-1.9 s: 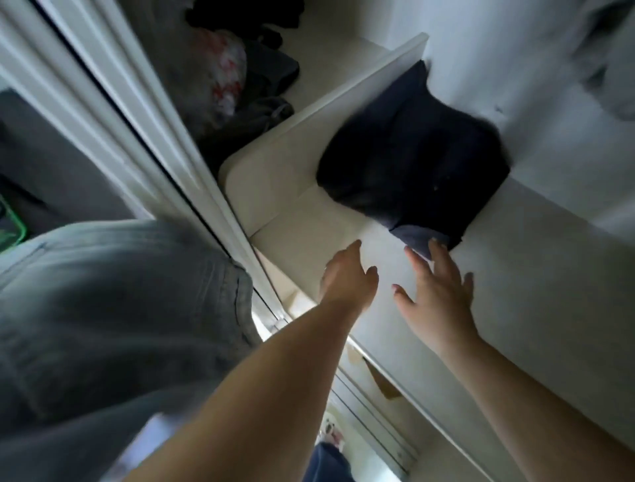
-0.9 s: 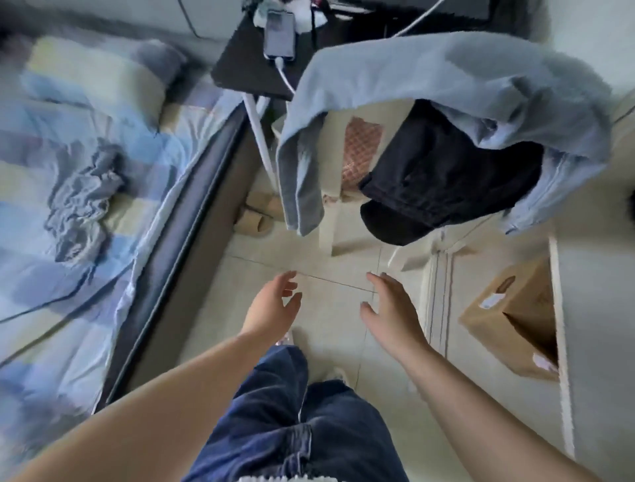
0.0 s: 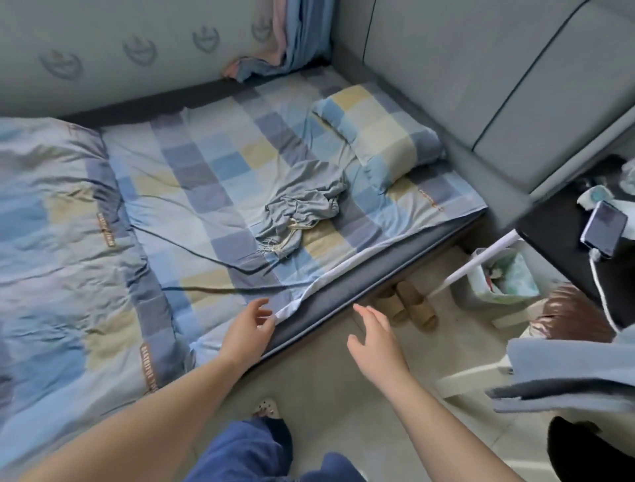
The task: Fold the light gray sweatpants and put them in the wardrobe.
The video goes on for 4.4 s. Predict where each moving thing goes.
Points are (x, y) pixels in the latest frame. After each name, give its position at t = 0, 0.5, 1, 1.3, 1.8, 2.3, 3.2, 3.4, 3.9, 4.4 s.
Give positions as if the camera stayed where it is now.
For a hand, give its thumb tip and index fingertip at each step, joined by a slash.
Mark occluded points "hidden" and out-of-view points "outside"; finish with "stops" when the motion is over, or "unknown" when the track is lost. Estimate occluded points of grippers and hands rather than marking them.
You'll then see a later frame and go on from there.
light gray drawstring sweat shorts: (301, 207) (301, 207) (301, 207) (301, 207) (301, 202) (294, 189) (251, 160) (261, 165) (245, 172) (241, 182)
left hand: (273, 315)/(268, 299) (272, 248)/(267, 241) (317, 207)/(312, 203) (339, 204)/(333, 198) (324, 211)/(324, 209) (306, 189)/(307, 191) (136, 138)/(147, 136) (105, 150)/(116, 148) (109, 117)/(115, 103) (79, 159)/(83, 145)
right hand: (351, 335)/(354, 304) (348, 246)/(350, 227) (352, 194)/(350, 189) (344, 207)/(342, 203) (337, 212)/(331, 207) (311, 196)/(307, 189) (295, 96)/(290, 94) (323, 96)/(320, 99) (309, 96)/(302, 93) (313, 113)/(303, 113)

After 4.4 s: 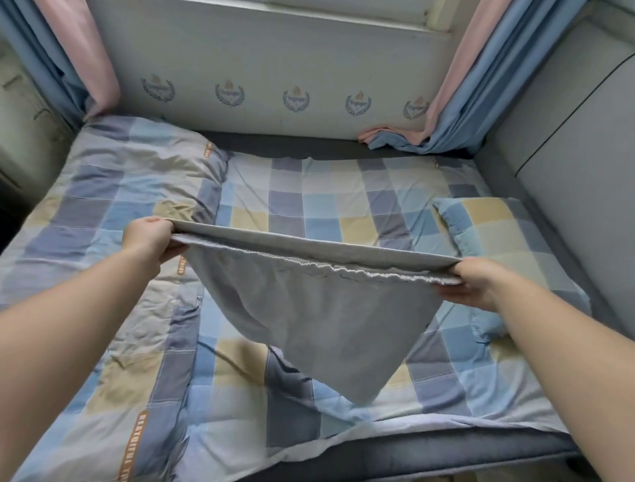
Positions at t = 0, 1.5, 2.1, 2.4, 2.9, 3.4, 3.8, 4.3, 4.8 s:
light gray drawstring sweat shorts: (322, 308) (309, 328) (308, 346) (304, 334) (286, 336) (290, 334) (327, 342) (352, 342) (353, 341)
left hand: (169, 234)/(178, 224) (230, 395)/(229, 389) (233, 455)/(226, 443) (238, 424)/(222, 423) (245, 409)/(237, 416) (257, 406)/(246, 386) (327, 387)/(328, 358) (388, 399)/(391, 374) (396, 407)/(391, 374)
right hand: (450, 273)/(436, 268) (388, 384)/(380, 376) (370, 421)/(371, 413) (294, 372)/(290, 362) (243, 354)/(220, 346) (240, 337)/(244, 342) (300, 311)/(301, 309) (383, 326)/(387, 316) (376, 320)/(370, 311)

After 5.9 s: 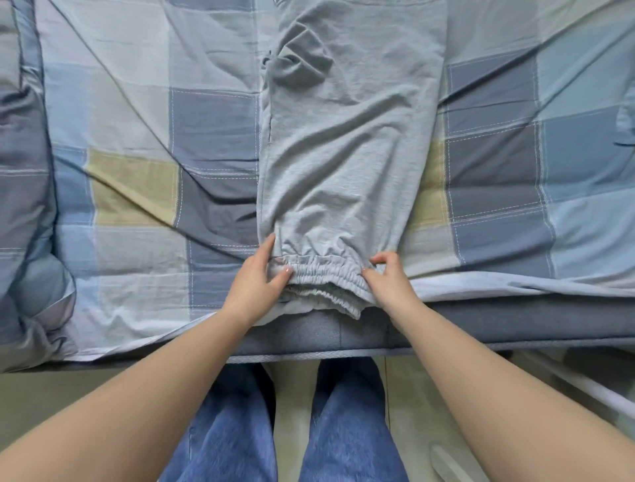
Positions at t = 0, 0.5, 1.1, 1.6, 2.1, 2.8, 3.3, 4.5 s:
light gray drawstring sweat shorts: (345, 144) (330, 211) (326, 185) (327, 162) (332, 146) (332, 151) (330, 152) (336, 156)
left hand: (291, 268)/(274, 231) (261, 347)/(254, 315) (241, 213)/(249, 207) (279, 63)/(273, 71) (316, 209)/(318, 164) (247, 227)/(257, 200) (305, 222)/(311, 181) (306, 193)/(306, 149)
right hand: (363, 266)/(370, 259) (347, 346)/(354, 329) (403, 221)/(400, 215) (405, 97)/(402, 92) (347, 199)/(341, 163) (392, 228)/(385, 219) (338, 216)/(334, 179) (355, 199)/(362, 147)

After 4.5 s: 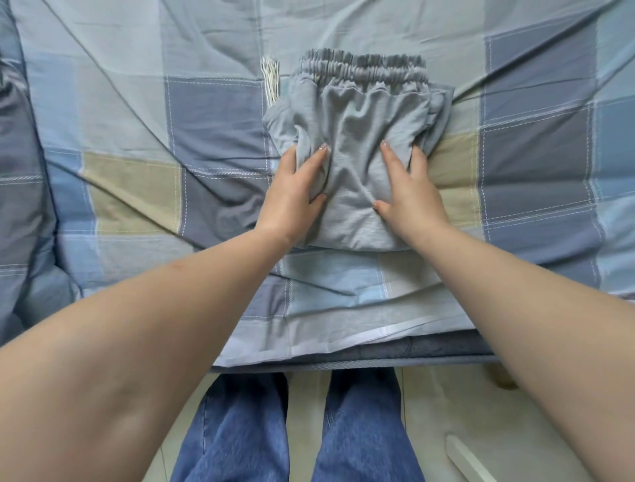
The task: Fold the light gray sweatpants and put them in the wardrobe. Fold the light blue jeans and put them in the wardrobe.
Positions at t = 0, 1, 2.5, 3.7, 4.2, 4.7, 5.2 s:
light gray drawstring sweat shorts: (354, 154) outside hidden outside stops
left hand: (321, 196)/(320, 147) outside unknown
right hand: (375, 200)/(384, 142) outside unknown

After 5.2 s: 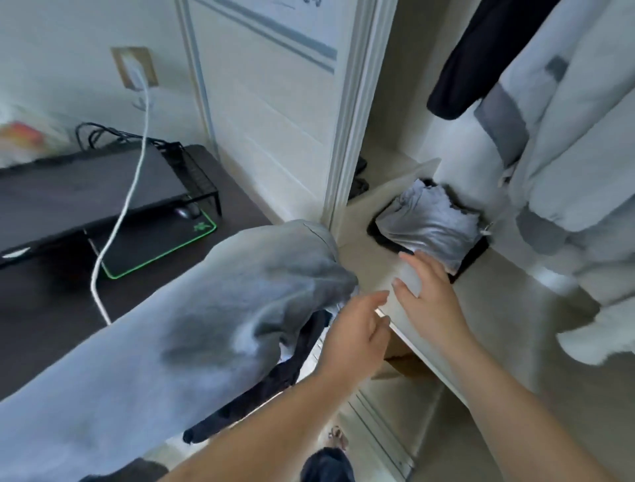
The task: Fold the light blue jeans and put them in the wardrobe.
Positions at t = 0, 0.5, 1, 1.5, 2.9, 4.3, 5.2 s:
light blue jeans: (198, 338) (198, 338) (235, 294) (276, 245) hidden hidden hidden
left hand: (383, 316)/(388, 291) (247, 392)/(247, 322) (165, 273)/(172, 264) (65, 272)/(94, 244) unknown
right hand: (392, 278)/(397, 249) (287, 343)/(284, 278) (270, 323)/(265, 259) (280, 163)/(246, 158) unknown

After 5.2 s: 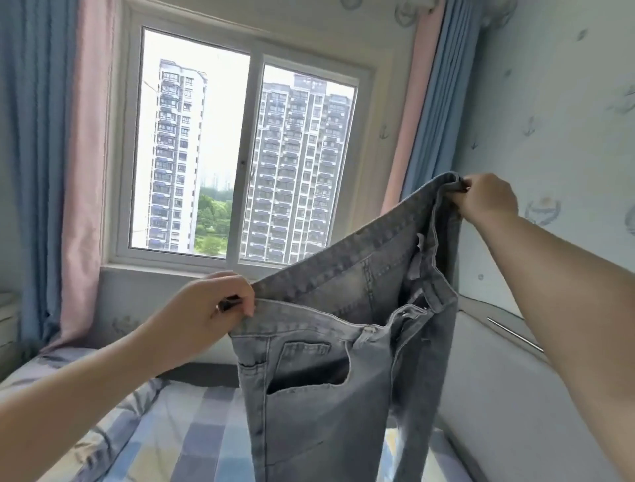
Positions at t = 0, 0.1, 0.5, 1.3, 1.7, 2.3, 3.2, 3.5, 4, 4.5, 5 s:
light blue jeans: (357, 378) (365, 378) (224, 449) outside outside outside outside outside outside outside outside
left hand: (236, 312)/(247, 320) (241, 330)/(253, 337) (42, 455)/(52, 445) outside outside outside outside outside outside outside outside
right hand: (450, 191)/(452, 193) (449, 178)/(441, 180) (266, 260)/(260, 255) outside outside outside outside outside outside outside outside

